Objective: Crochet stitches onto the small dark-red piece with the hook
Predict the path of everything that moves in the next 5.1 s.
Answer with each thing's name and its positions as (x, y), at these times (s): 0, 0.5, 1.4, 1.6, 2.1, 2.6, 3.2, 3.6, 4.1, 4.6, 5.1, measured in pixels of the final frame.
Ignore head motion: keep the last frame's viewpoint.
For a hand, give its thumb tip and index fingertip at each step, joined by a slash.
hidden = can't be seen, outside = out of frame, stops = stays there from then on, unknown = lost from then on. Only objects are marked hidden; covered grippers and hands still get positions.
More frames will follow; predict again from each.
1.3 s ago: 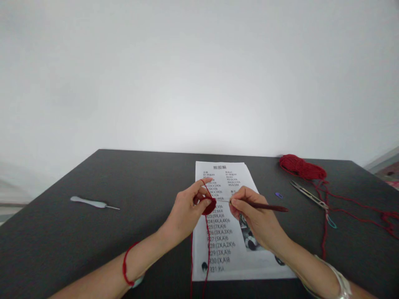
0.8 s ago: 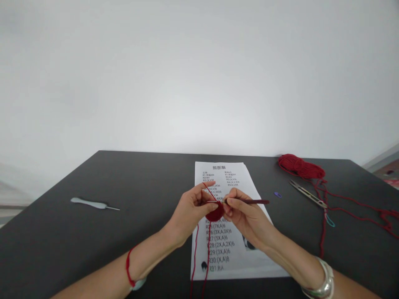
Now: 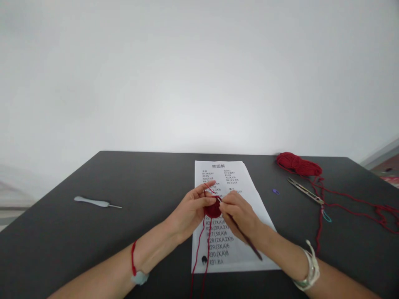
small round dark-red crochet piece: (213, 208) (208, 208) (203, 216) (212, 212) (212, 210) (213, 207) (212, 207) (211, 205) (214, 212) (211, 203) (210, 204)
crochet hook with dark red-brown handle: (237, 226) (252, 202) (250, 204) (248, 198) (254, 207) (241, 233) (246, 226) (249, 220) (238, 230) (246, 210) (247, 210)
left hand: (217, 200)/(216, 183) (215, 201)/(217, 183) (213, 214)/(222, 199) (218, 207)/(220, 189) (217, 201)/(216, 185) (216, 199)/(214, 185) (215, 198)/(212, 182) (212, 199)/(211, 202) (217, 203)/(217, 193) (215, 195)/(210, 178) (210, 198)/(213, 194)
right hand: (222, 210)/(217, 216) (230, 201)/(233, 201) (235, 210)/(239, 208) (233, 199)/(237, 202) (231, 204)/(234, 207) (224, 215)/(224, 224) (227, 211)/(228, 218) (226, 207)/(228, 212) (223, 210)/(220, 218) (225, 203)/(227, 206) (228, 203)/(229, 210)

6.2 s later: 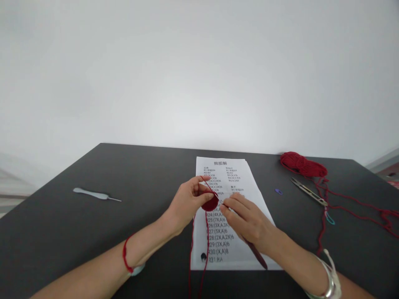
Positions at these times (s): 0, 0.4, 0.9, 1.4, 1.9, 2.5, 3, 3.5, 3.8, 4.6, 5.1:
crochet hook with dark red-brown handle: (241, 229) (248, 224) (240, 226) (244, 229) (250, 222) (246, 197) (247, 218) (254, 200) (250, 225) (245, 194) (234, 232)
left hand: (214, 195)/(213, 180) (211, 195)/(214, 180) (207, 193)/(215, 184) (209, 194)/(215, 181) (213, 193)/(214, 187) (216, 194)/(209, 168) (219, 193)/(207, 166) (214, 190)/(210, 168) (213, 189)/(210, 168) (220, 195)/(216, 176) (222, 197)/(219, 177)
right hand: (226, 215)/(217, 219) (229, 210)/(226, 218) (227, 219)/(220, 220) (228, 214)/(220, 219) (230, 207)/(229, 215) (232, 193)/(236, 200) (228, 204)/(229, 208) (233, 193)/(238, 201) (230, 208)/(230, 214) (231, 190)/(237, 195) (224, 209)/(216, 213)

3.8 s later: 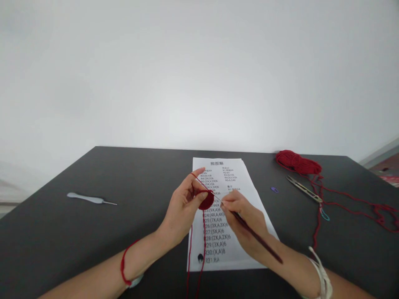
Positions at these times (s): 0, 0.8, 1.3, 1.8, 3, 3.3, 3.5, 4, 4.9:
small round dark-red crochet piece: (207, 200) (213, 204) (212, 208) (207, 202) (210, 207) (210, 206) (209, 205) (211, 211) (207, 200)
crochet hook with dark red-brown handle: (245, 226) (240, 194) (230, 233) (253, 210) (248, 199) (253, 206) (249, 212) (239, 232) (248, 199)
left hand: (208, 190)/(205, 169) (215, 197)/(211, 177) (218, 199)/(215, 178) (214, 195)/(214, 177) (214, 200)/(214, 184) (215, 198)/(213, 182) (214, 198)/(213, 181) (219, 204)/(218, 187) (208, 193)/(211, 195)
right hand: (225, 210)/(225, 216) (226, 191)/(232, 196) (220, 210)/(212, 215) (229, 200)/(232, 202) (230, 197)/(234, 199) (228, 200)/(232, 204) (227, 204)/(230, 208) (220, 212)/(213, 220) (227, 195)/(232, 198)

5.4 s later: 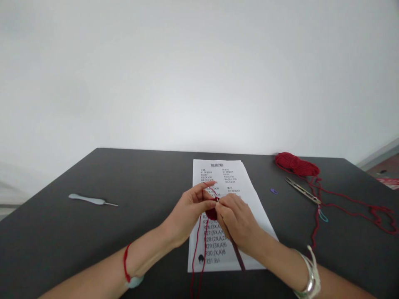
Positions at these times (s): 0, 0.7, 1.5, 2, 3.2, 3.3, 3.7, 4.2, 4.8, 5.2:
small round dark-red crochet piece: (212, 211) (205, 211) (204, 213) (213, 211) (211, 208) (211, 208) (212, 212) (209, 203) (208, 202) (213, 209)
crochet hook with dark red-brown handle: (230, 234) (255, 211) (247, 198) (242, 198) (240, 240) (246, 232) (239, 230) (246, 212) (246, 207) (241, 199)
left hand: (219, 205)/(218, 185) (213, 205)/(218, 187) (213, 210)/(219, 195) (219, 206)/(218, 191) (214, 200)/(212, 185) (213, 201)/(212, 186) (219, 203)/(215, 185) (211, 196)/(210, 180) (205, 196)/(211, 199) (216, 201)/(219, 194)
right hand: (220, 212)/(214, 219) (229, 208)/(233, 207) (237, 202)/(241, 200) (227, 196)/(233, 200) (222, 218)/(221, 227) (225, 214)/(223, 218) (220, 211)/(218, 216) (225, 202)/(228, 206) (225, 202)/(228, 206) (228, 197)/(232, 199)

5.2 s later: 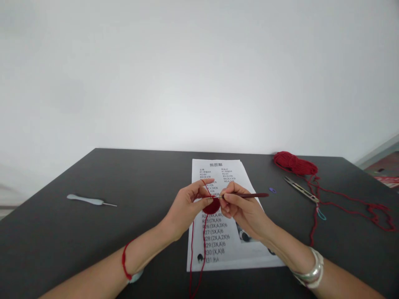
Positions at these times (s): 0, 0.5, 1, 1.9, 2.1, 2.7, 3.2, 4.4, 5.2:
small round dark-red crochet piece: (211, 206) (213, 209) (212, 210) (201, 213) (203, 212) (211, 211) (211, 210) (207, 203) (212, 212)
crochet hook with dark red-brown handle: (239, 196) (242, 209) (231, 232) (251, 203) (246, 196) (247, 197) (252, 208) (239, 233) (235, 231)
left hand: (215, 198)/(217, 191) (218, 200)/(214, 180) (217, 201)/(217, 183) (209, 208)/(219, 191) (213, 207)/(219, 189) (216, 204)/(217, 186) (215, 203)/(215, 185) (209, 196)/(213, 181) (220, 203)/(217, 183)
right hand: (226, 194)/(230, 196) (221, 202)/(223, 204) (219, 213)/(213, 218) (232, 207)/(235, 205) (232, 200)/(237, 201) (229, 197)/(234, 199) (226, 202)/(230, 208) (221, 213)/(221, 223) (219, 210)/(218, 219)

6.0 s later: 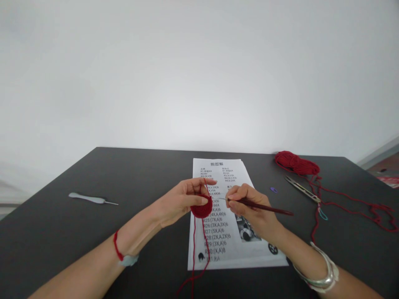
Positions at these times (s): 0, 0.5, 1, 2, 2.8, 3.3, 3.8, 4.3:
small round dark-red crochet piece: (202, 208) (200, 213) (199, 214) (211, 208) stops
crochet hook with dark red-brown handle: (253, 205) (251, 203) (248, 200) (253, 201) (243, 237) (250, 206) (245, 195) (252, 213)
left hand: (212, 203)/(217, 185) (209, 210)/(218, 191) (209, 212)/(220, 197) (217, 201)/(215, 185) (215, 197)/(212, 183) (213, 196)/(210, 182) (216, 199)/(212, 183) (215, 200)/(211, 183)
right hand: (229, 204)/(232, 204) (230, 206)/(234, 204) (233, 205)/(238, 204) (230, 199)/(235, 203) (223, 214)/(221, 222) (228, 197)/(231, 205) (228, 193)/(234, 198) (227, 204)/(230, 211)

